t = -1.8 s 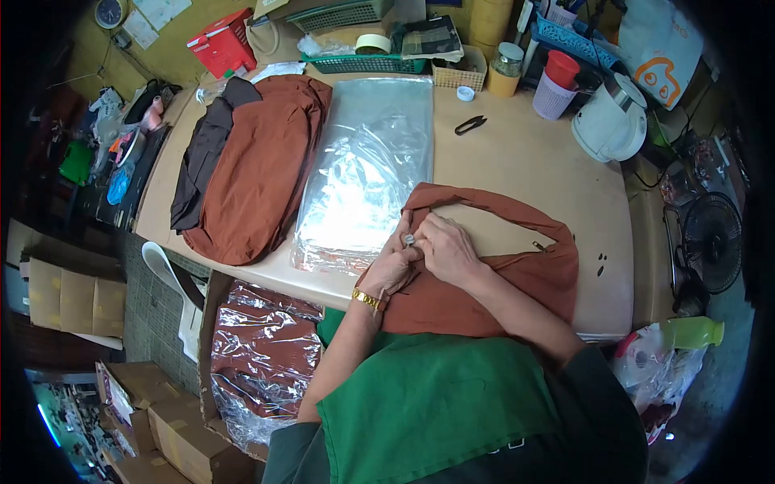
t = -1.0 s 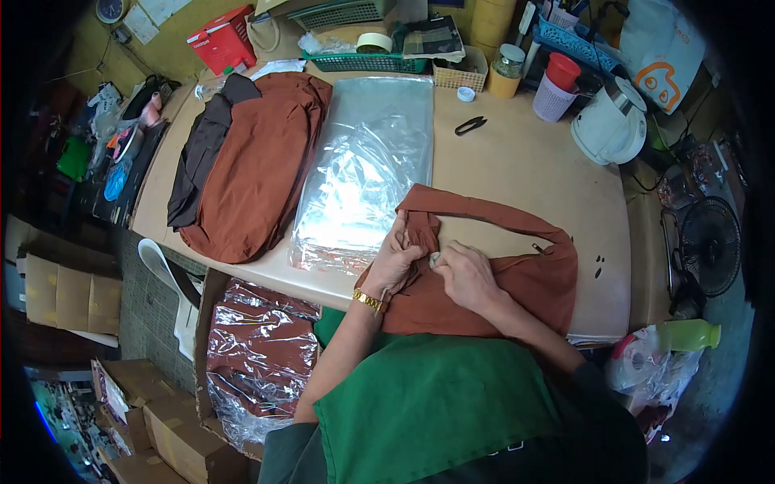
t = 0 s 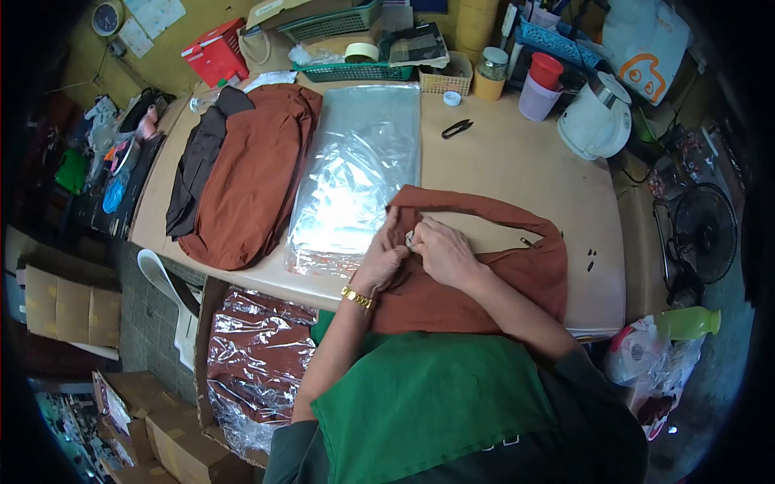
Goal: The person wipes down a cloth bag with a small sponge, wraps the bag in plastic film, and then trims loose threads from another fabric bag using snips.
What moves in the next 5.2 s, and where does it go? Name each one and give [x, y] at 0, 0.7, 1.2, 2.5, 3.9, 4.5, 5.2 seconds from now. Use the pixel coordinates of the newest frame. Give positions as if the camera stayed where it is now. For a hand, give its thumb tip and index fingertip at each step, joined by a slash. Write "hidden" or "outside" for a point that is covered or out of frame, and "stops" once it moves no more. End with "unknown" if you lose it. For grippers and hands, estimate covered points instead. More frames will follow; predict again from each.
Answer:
rust-brown cloth shoulder bag: [487, 284] [446, 274] [444, 270] [438, 277] [439, 276] [438, 276] [444, 255]
small grey wiping sponge: [411, 240] hidden hidden [485, 225] [489, 224] [480, 221] [473, 129]
left hand: [408, 250]/[391, 203] [463, 215]/[450, 211] [478, 222]/[478, 219] [468, 236]/[456, 199] [472, 233]/[458, 194] [470, 236]/[450, 191] [378, 180]/[376, 156]
right hand: [417, 245]/[421, 242] [475, 180]/[481, 170] [492, 170]/[491, 166] [478, 225]/[480, 218] [492, 217]/[491, 208] [479, 209]/[480, 206] [479, 260]/[496, 224]

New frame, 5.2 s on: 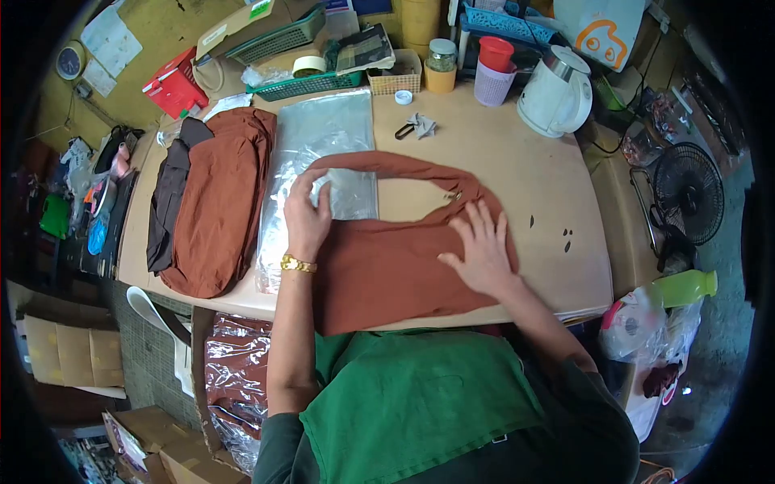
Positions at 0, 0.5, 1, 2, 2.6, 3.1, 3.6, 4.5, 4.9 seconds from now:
rust-brown cloth shoulder bag: [406, 258] [419, 243] [424, 275] [420, 242] [424, 243] [424, 252] [443, 234] [384, 250] [384, 250]
clear plastic film bag: [321, 188] [321, 188] [321, 188] [321, 188] [321, 188] [321, 188] [321, 188] [321, 188] [283, 197]
left hand: [329, 193]/[324, 170] [384, 314]/[384, 257] [332, 191]/[316, 168] [308, 219]/[307, 228] [400, 269]/[384, 223] [436, 275]/[437, 265] [307, 293]/[311, 285] [261, 249]/[258, 247] [298, 279]/[300, 258]
right hand: [445, 257]/[457, 219] [482, 265]/[482, 219] [480, 168]/[490, 154] [528, 210]/[528, 205] [511, 237]/[526, 209] [466, 280]/[468, 268] [523, 276]/[527, 259] [323, 270]/[323, 244] [277, 241]/[284, 234]

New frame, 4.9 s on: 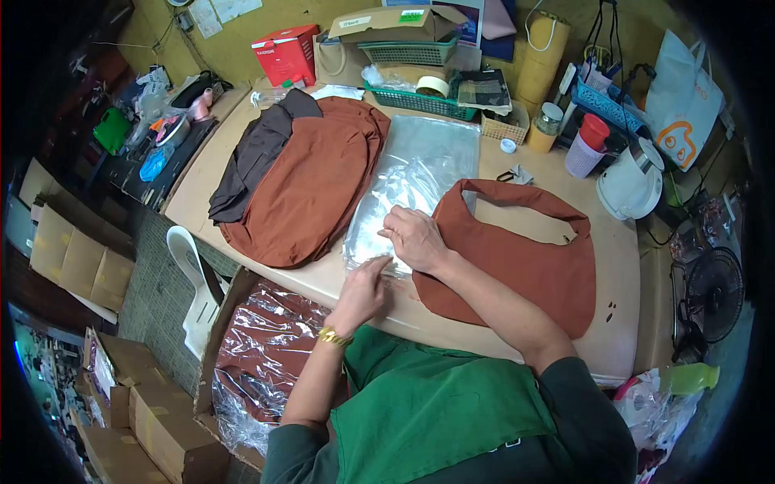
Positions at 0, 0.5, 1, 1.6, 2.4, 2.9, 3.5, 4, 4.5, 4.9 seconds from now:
clear plastic film bag: [409, 200] [412, 203] [407, 209] [400, 218] [426, 238] [509, 195] [468, 250] [475, 250] [481, 266] [544, 244]
clear plastic film bag: hidden hidden hidden [365, 270] [329, 284] [258, 292] [318, 261] [328, 274] [303, 283] [301, 290]
left hand: [388, 279]/[395, 260] [400, 252]/[402, 225] [379, 273]/[380, 272] [358, 286]/[359, 294] [241, 311]/[252, 299] [147, 386]/[153, 388] [409, 283]/[393, 237] [400, 276]/[399, 278] [369, 265]/[359, 239] [297, 279]/[247, 264]
right hand: [382, 237]/[391, 233] [408, 294]/[411, 284] [397, 274]/[391, 254] [372, 265]/[373, 264] [509, 180]/[506, 185] [594, 205]/[603, 204] [500, 224]/[493, 212] [488, 237]/[497, 230] [500, 286]/[496, 261] [596, 244]/[593, 215]

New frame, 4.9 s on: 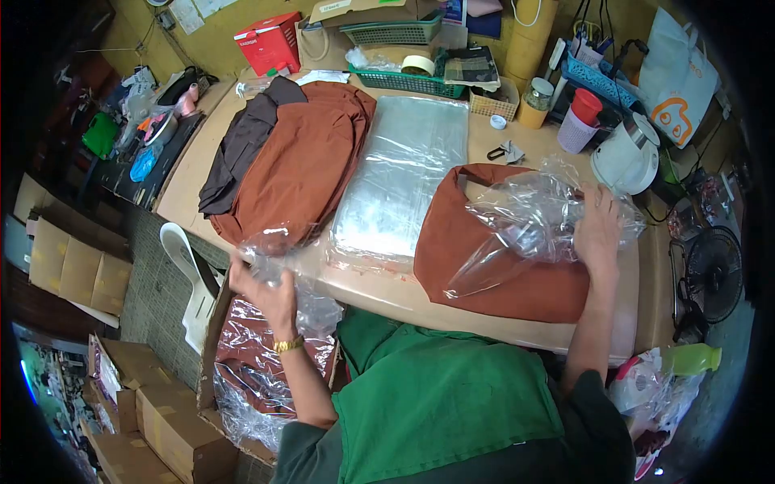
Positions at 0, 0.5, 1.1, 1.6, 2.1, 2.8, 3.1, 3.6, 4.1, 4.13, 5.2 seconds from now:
clear plastic film bag: [539, 220] [487, 240] [439, 218] [421, 228] [489, 228] [532, 264] [479, 255] [447, 218] [428, 201] [427, 202] [439, 239]
clear plastic film bag: [288, 276] [312, 328] [361, 238] [387, 210] [394, 193] [435, 181] stops
left hand: [286, 266]/[236, 254] [306, 333]/[285, 306] [400, 194]/[394, 179] [389, 239]/[369, 207] [412, 205]/[399, 174] [387, 278]/[393, 260] [406, 232]/[378, 192] [353, 306]/[326, 273] [430, 264]/[406, 206] [429, 260]/[407, 212] [332, 215]/[349, 223]
right hand: [591, 219]/[588, 189] [376, 254]/[375, 230] [393, 229]/[396, 225] [397, 221]/[403, 220] [448, 241]/[459, 242] [497, 266]/[503, 266] [496, 234]/[488, 230] [574, 203]/[546, 209] [524, 222]/[522, 221] [524, 222]/[523, 221] [535, 322]/[522, 319]

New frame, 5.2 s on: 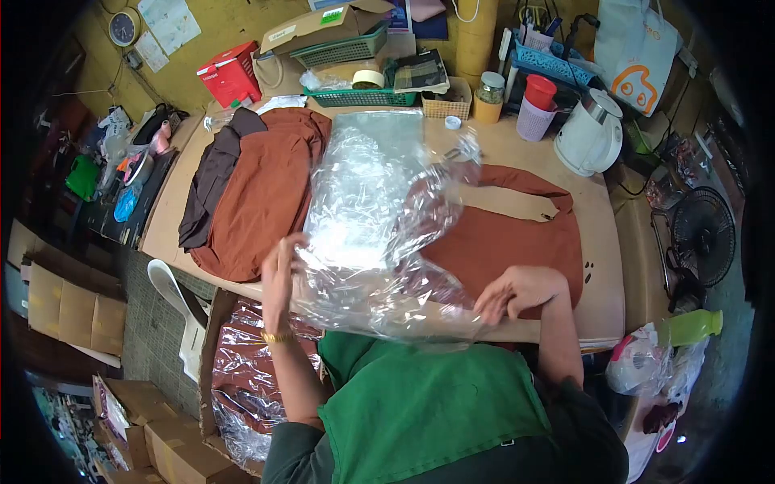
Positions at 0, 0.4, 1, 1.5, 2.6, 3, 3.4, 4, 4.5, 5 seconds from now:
clear plastic film bag: [387, 248] [382, 253] [383, 272] [389, 286] [398, 261] [401, 256] [390, 262] [396, 299] [450, 288] [381, 176]
left hand: [285, 237]/[305, 243] [334, 170]/[332, 165] [282, 189]/[306, 198] [286, 197]/[298, 195] [284, 222]/[302, 205] [294, 207]/[313, 192] [275, 211]/[288, 197] [264, 284]/[309, 264] [340, 334]/[340, 328] [442, 248]/[430, 230]
right hand: [502, 317]/[487, 316] [461, 166]/[477, 149] [504, 220]/[505, 223] [499, 297]/[493, 295] [524, 250]/[501, 257] [495, 284]/[484, 273] [508, 310]/[472, 294] [530, 310]/[511, 295] [592, 252]/[548, 219] [444, 267]/[440, 232]

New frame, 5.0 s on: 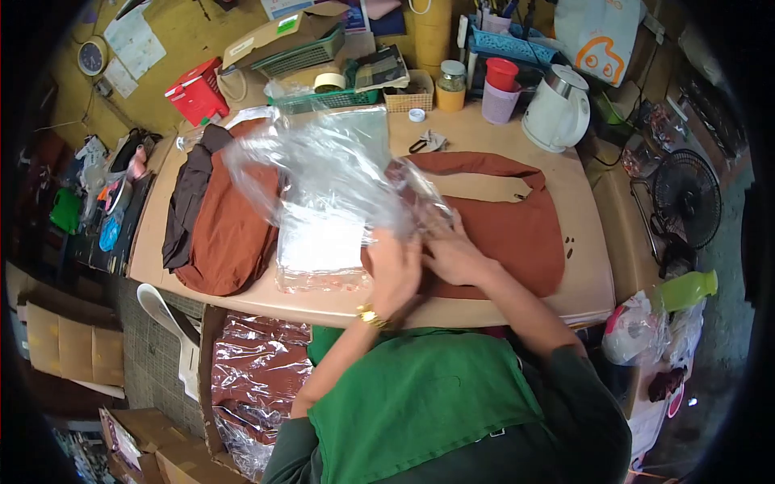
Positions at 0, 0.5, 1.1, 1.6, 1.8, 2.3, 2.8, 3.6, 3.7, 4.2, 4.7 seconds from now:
rust-brown cloth shoulder bag: [475, 232] [473, 228] [478, 228] [489, 249] [467, 242] [471, 252] [436, 262] [450, 189] [461, 179] [458, 228] [491, 209]
clear plastic film bag: [345, 175] [366, 160] [413, 159] [439, 195] [351, 225] [299, 223] [380, 255] [465, 202] [467, 186] [466, 217] [493, 202]
left hand: [413, 239]/[399, 223] [434, 227]/[421, 216] [461, 257]/[429, 222] [412, 304]/[409, 271] [317, 311]/[318, 289] [308, 294]/[295, 302] [346, 280]/[339, 265] [486, 313]/[544, 277] [477, 299]/[530, 253] [474, 306]/[520, 272] [475, 314]/[498, 274]
right hand: [418, 258]/[411, 224] [513, 237]/[525, 211] [538, 287]/[533, 265] [473, 213]/[460, 205] [436, 224]/[432, 213] [451, 231]/[455, 218] [410, 238]/[411, 231] [461, 134]/[458, 126] [478, 135]/[480, 122] [429, 213]/[433, 182] [469, 165]/[480, 149]

